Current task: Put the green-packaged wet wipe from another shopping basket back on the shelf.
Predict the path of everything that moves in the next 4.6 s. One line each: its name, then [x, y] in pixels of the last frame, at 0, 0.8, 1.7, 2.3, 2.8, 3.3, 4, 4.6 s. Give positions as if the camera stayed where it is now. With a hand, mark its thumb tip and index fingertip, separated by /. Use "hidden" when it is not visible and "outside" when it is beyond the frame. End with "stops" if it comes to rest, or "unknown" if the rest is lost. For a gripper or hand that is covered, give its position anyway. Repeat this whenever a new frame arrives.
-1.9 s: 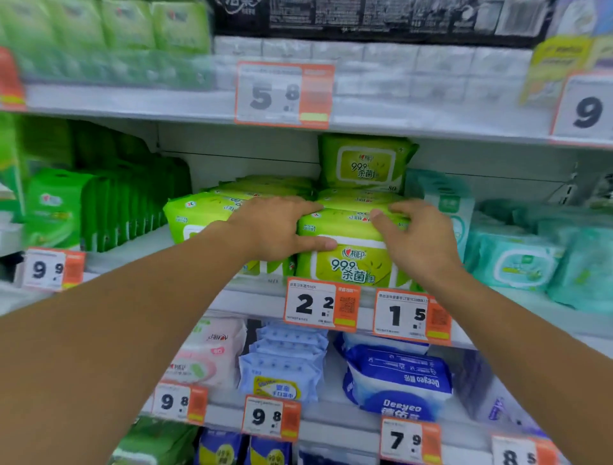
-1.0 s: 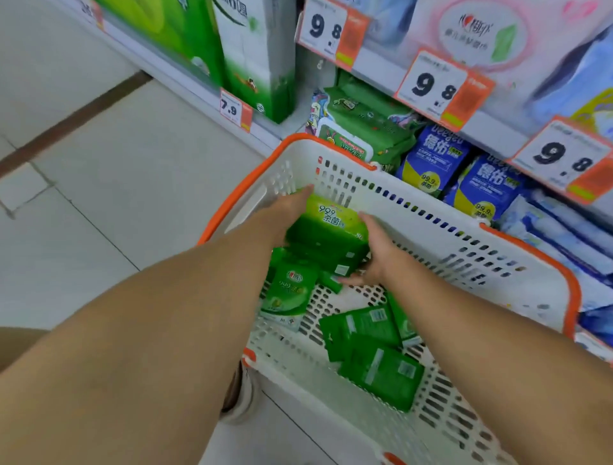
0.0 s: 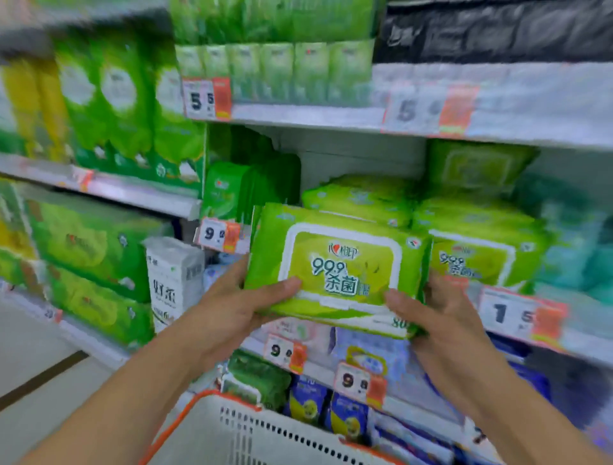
large lime-green wet wipe pack: [337, 270] [355, 161] [471, 173] [488, 172] [491, 168] hidden hidden hidden
left hand: [302, 292]/[294, 260] [353, 152]/[321, 148] [428, 186]/[413, 154] [441, 180]/[426, 146] [438, 192]/[428, 185] [269, 420]/[259, 427] outside outside
right hand: [386, 305]/[377, 261] [381, 166]/[390, 160] [482, 195]/[502, 154] [492, 198]/[524, 154] [492, 196]/[510, 175] [300, 429]/[304, 408] outside outside

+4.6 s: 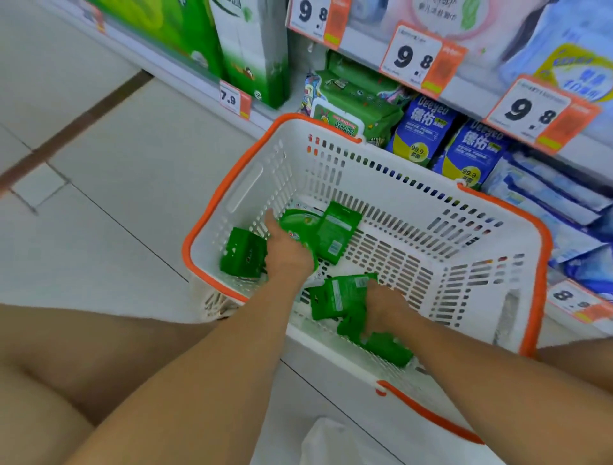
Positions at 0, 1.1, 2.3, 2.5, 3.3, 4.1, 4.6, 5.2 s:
bunch of small green wet wipe packets: [356, 312] [330, 245] hidden hidden hidden outside outside outside
left hand: [296, 249]/[265, 211] [336, 235]/[331, 235] outside outside outside outside outside outside
right hand: [360, 343]/[368, 297] [344, 246]/[346, 240] outside unknown

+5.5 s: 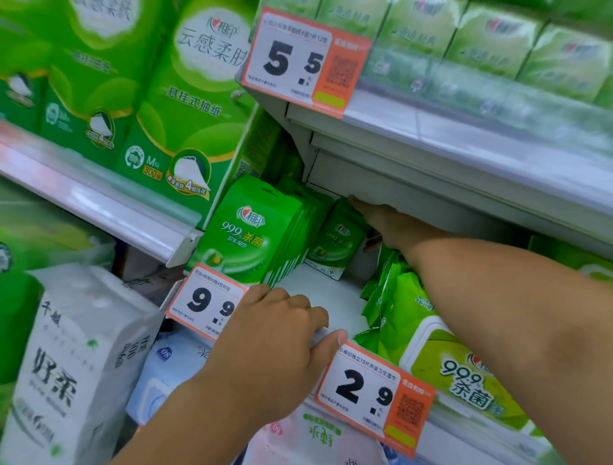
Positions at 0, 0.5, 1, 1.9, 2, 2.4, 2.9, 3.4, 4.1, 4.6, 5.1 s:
bunch of small green wet wipe packets: [338, 240] [337, 237] [341, 240] hidden hidden hidden hidden [430, 282] [430, 282] hidden hidden
bunch of small green wet wipe packets: outside outside outside outside outside outside outside outside [281, 424] [332, 228] [331, 239]
left hand: [350, 327]/[324, 334] [350, 327]/[328, 332] [349, 335]/[332, 322] unknown
right hand: [343, 198]/[360, 218] [346, 226]/[364, 225] [355, 221]/[375, 217] outside outside outside outside unknown

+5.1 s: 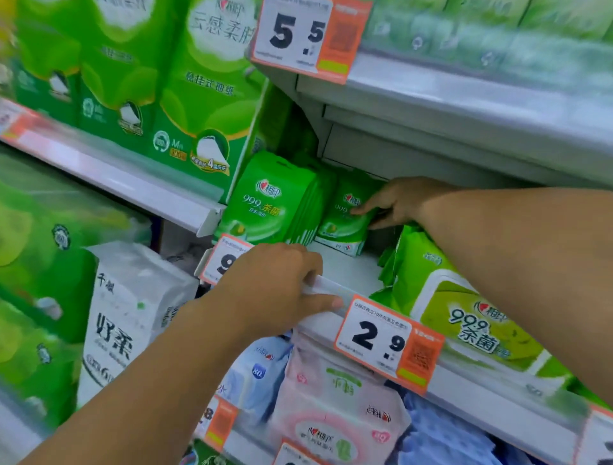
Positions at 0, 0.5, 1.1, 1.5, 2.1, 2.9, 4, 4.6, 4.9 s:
bunch of small green wet wipe packets: [349, 213] [352, 213] [349, 211] hidden hidden hidden [455, 191] hidden hidden
bunch of small green wet wipe packets: outside outside outside outside outside outside [605, 362] [351, 217] [348, 215]
left hand: [344, 298]/[314, 281] [316, 264]/[287, 248] [300, 280]/[288, 250] outside outside outside [399, 250]/[397, 254] [338, 278]/[309, 256] [333, 269]/[279, 193]
right hand: [356, 211]/[357, 203] [348, 233]/[365, 223] [352, 203]/[367, 197] outside outside outside [510, 327]/[465, 287] [354, 215]/[354, 211] [345, 228]/[353, 218]

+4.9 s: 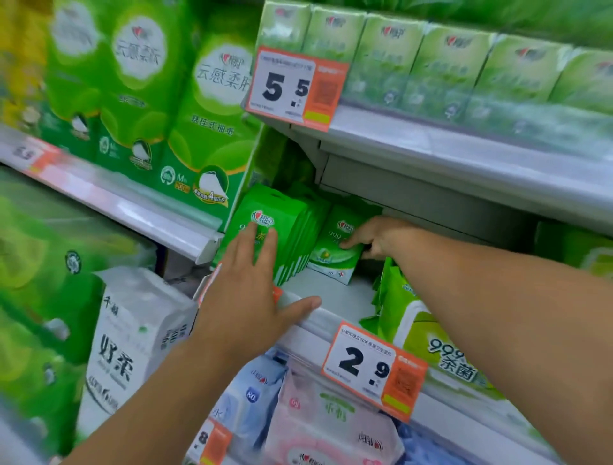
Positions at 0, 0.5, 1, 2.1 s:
bunch of small green wet wipe packets: [340, 242] [342, 244] [339, 241] [338, 257]
left hand: [321, 296]/[273, 223] [293, 302]/[281, 244] [294, 302]/[283, 245] [294, 303]/[283, 250]
right hand: [339, 253]/[347, 244] [333, 239]/[338, 238] [359, 188]/[340, 211] [313, 198]/[314, 203]

